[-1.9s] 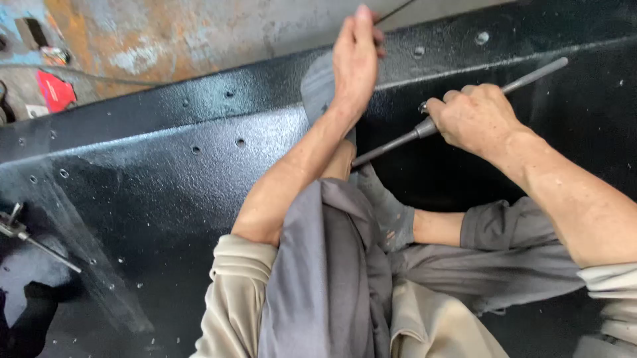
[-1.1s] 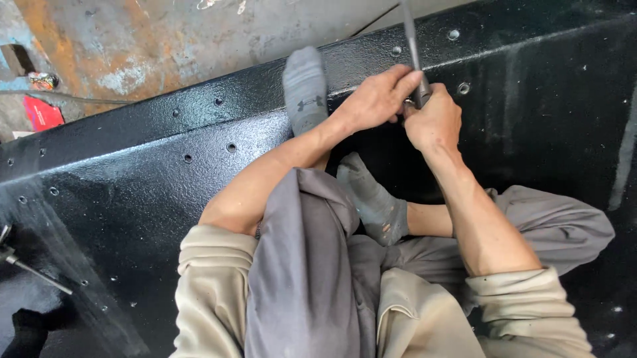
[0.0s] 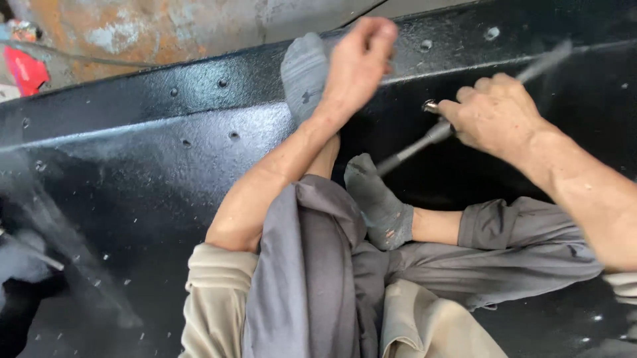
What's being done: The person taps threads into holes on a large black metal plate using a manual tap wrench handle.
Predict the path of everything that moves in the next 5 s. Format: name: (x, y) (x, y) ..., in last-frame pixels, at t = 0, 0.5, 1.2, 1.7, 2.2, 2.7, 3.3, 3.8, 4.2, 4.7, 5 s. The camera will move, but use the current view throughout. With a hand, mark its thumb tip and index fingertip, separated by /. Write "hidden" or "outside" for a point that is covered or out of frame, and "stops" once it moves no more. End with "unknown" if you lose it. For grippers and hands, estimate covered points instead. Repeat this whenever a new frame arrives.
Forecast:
long steel tap wrench with tap: (456, 121) (447, 109) (456, 111) (448, 131) (452, 112) (435, 116) (445, 117) (440, 119) (441, 117) (444, 124) (433, 128)
left hand: (390, 38)/(390, 37) (430, 49)/(419, 54) (414, 173)/(412, 164) (402, 172)/(396, 170) (431, 57)/(422, 59) (438, 76)/(432, 61) (445, 131)/(445, 97) (422, 65)/(452, 27) (446, 122)/(442, 76) (424, 95)/(429, 35) (512, 101)/(518, 62)
right hand: (457, 120)/(454, 112) (435, 107)/(442, 108) (448, 96)/(446, 101) (466, 121)/(456, 111) (434, 116)/(448, 108) (405, 114)/(424, 112) (456, 137)/(457, 95) (421, 139)/(444, 130) (441, 148)/(479, 117) (470, 183)/(475, 157) (356, 168)/(376, 138)

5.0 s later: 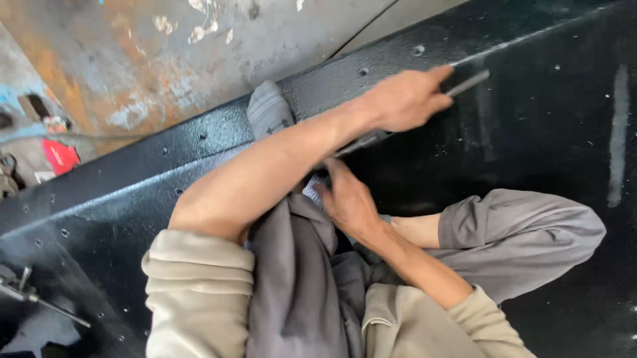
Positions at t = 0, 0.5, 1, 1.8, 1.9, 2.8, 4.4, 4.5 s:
long steel tap wrench with tap: (383, 132) (377, 124) (372, 129) (379, 128) (370, 128) (379, 143) (379, 144) (370, 156)
left hand: (447, 96)/(446, 62) (467, 184)/(461, 152) (307, 130)/(287, 104) (313, 155)/(294, 116) (304, 129)/(289, 105) (306, 99)/(297, 89) (446, 125)/(447, 119) (442, 172)/(443, 167)
right hand: (322, 180)/(332, 150) (496, 153)/(497, 142) (448, 134)/(465, 105) (443, 129)/(465, 86) (431, 147)/(444, 119) (400, 183)/(413, 161) unknown

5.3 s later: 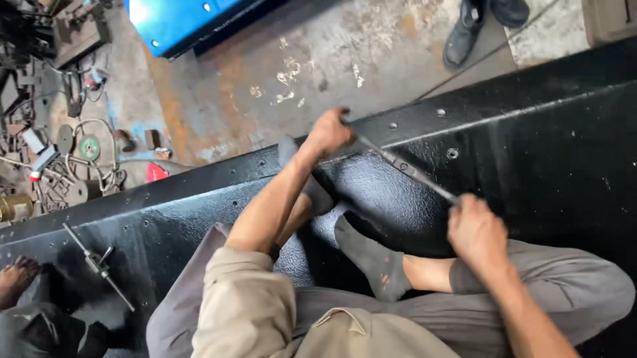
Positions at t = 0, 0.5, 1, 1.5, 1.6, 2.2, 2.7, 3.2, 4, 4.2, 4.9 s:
long steel tap wrench with tap: (403, 166) (407, 166) (410, 174) (401, 174) (403, 175) (406, 185) (406, 186) (400, 178) (408, 207) (412, 188) (406, 188)
left hand: (352, 131)/(352, 118) (469, 238)/(459, 223) (413, 224)/(402, 207) (357, 160)/(349, 150) (375, 127)/(364, 115) (512, 231)/(483, 222) (395, 276)/(379, 261) (368, 153)/(365, 132) (396, 217)/(395, 217) (429, 185)/(437, 175) (398, 196)/(380, 187)
right hand: (450, 210)/(461, 203) (396, 233)/(392, 221) (401, 144)/(408, 141) (445, 188)/(458, 193) (434, 216)/(443, 222) (328, 242)/(333, 220) (415, 151)/(423, 145) (427, 217)/(436, 223) (376, 157)/(377, 157) (347, 204)/(355, 200) (477, 193)/(476, 185)

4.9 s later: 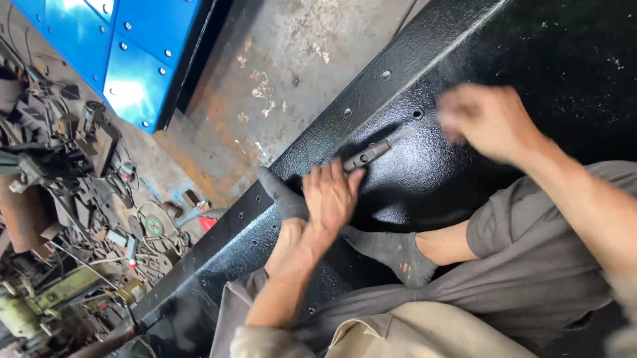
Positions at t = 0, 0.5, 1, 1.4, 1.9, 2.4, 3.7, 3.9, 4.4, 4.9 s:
long steel tap wrench with tap: (365, 157) (377, 152) (369, 138) (361, 148) (373, 132) (371, 135) (354, 148) (357, 143) (355, 146) (362, 150)
left hand: (363, 169)/(344, 168) (377, 225)/(383, 220) (371, 167)/(359, 170) (343, 161)/(341, 150) (375, 189)/(375, 182) (369, 161)/(354, 152) (345, 170)/(337, 136) (372, 168)/(356, 154) (336, 178)/(334, 123) (363, 169)/(351, 165)
right hand: (437, 119)/(434, 110) (359, 219)/(364, 217) (396, 80)/(401, 54) (363, 226)/(370, 209) (344, 155)/(333, 136) (392, 161)/(395, 124) (394, 177)/(386, 166) (368, 161)/(371, 132) (364, 163)/(357, 156) (369, 164)/(386, 136)

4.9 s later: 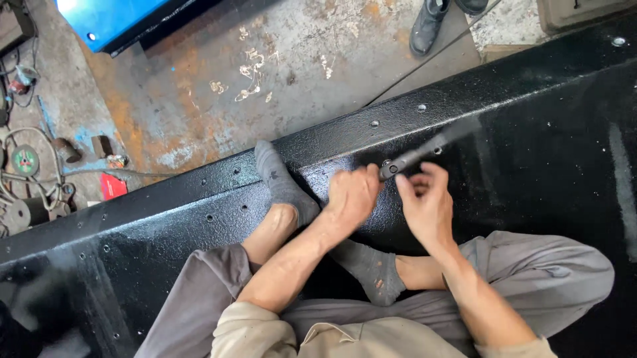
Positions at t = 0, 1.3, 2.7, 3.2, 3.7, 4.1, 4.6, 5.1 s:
long steel tap wrench with tap: (392, 168) (384, 158) (529, 198) (463, 209) (393, 222) (422, 216) (466, 233) (441, 226)
left hand: (384, 184)/(373, 177) (384, 161)/(380, 148) (363, 141)/(362, 115) (220, 253)/(213, 238) (260, 288)/(258, 269) (267, 303)/(255, 282) (233, 273)/(226, 261) (294, 237)/(299, 226)
right hand: (397, 182)/(419, 166) (388, 165)/(368, 151) (495, 212)/(515, 204) unknown

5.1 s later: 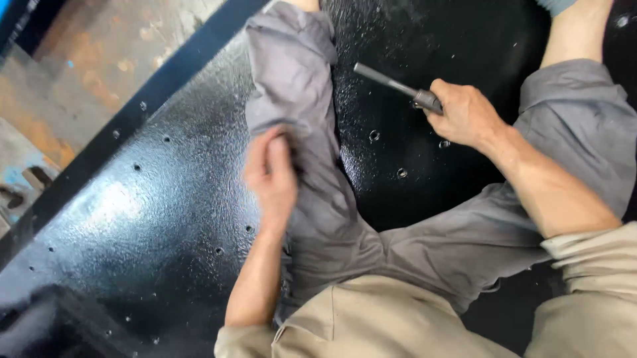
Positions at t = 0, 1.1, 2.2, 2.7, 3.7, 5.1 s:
long steel tap wrench with tap: (438, 104) (452, 104) (449, 105) (458, 82) (459, 96) (438, 102)
left hand: (278, 142)/(280, 130) (427, 168)/(423, 153) (357, 111)/(373, 107) (437, 165)/(444, 168) (509, 46)/(500, 32) (530, 73)/(504, 59)
right hand: (428, 106)/(439, 100) (436, 107)/(448, 104) (445, 111)/(444, 99) (437, 68)/(467, 64) (495, 117)/(490, 107) (424, 204)/(420, 199)

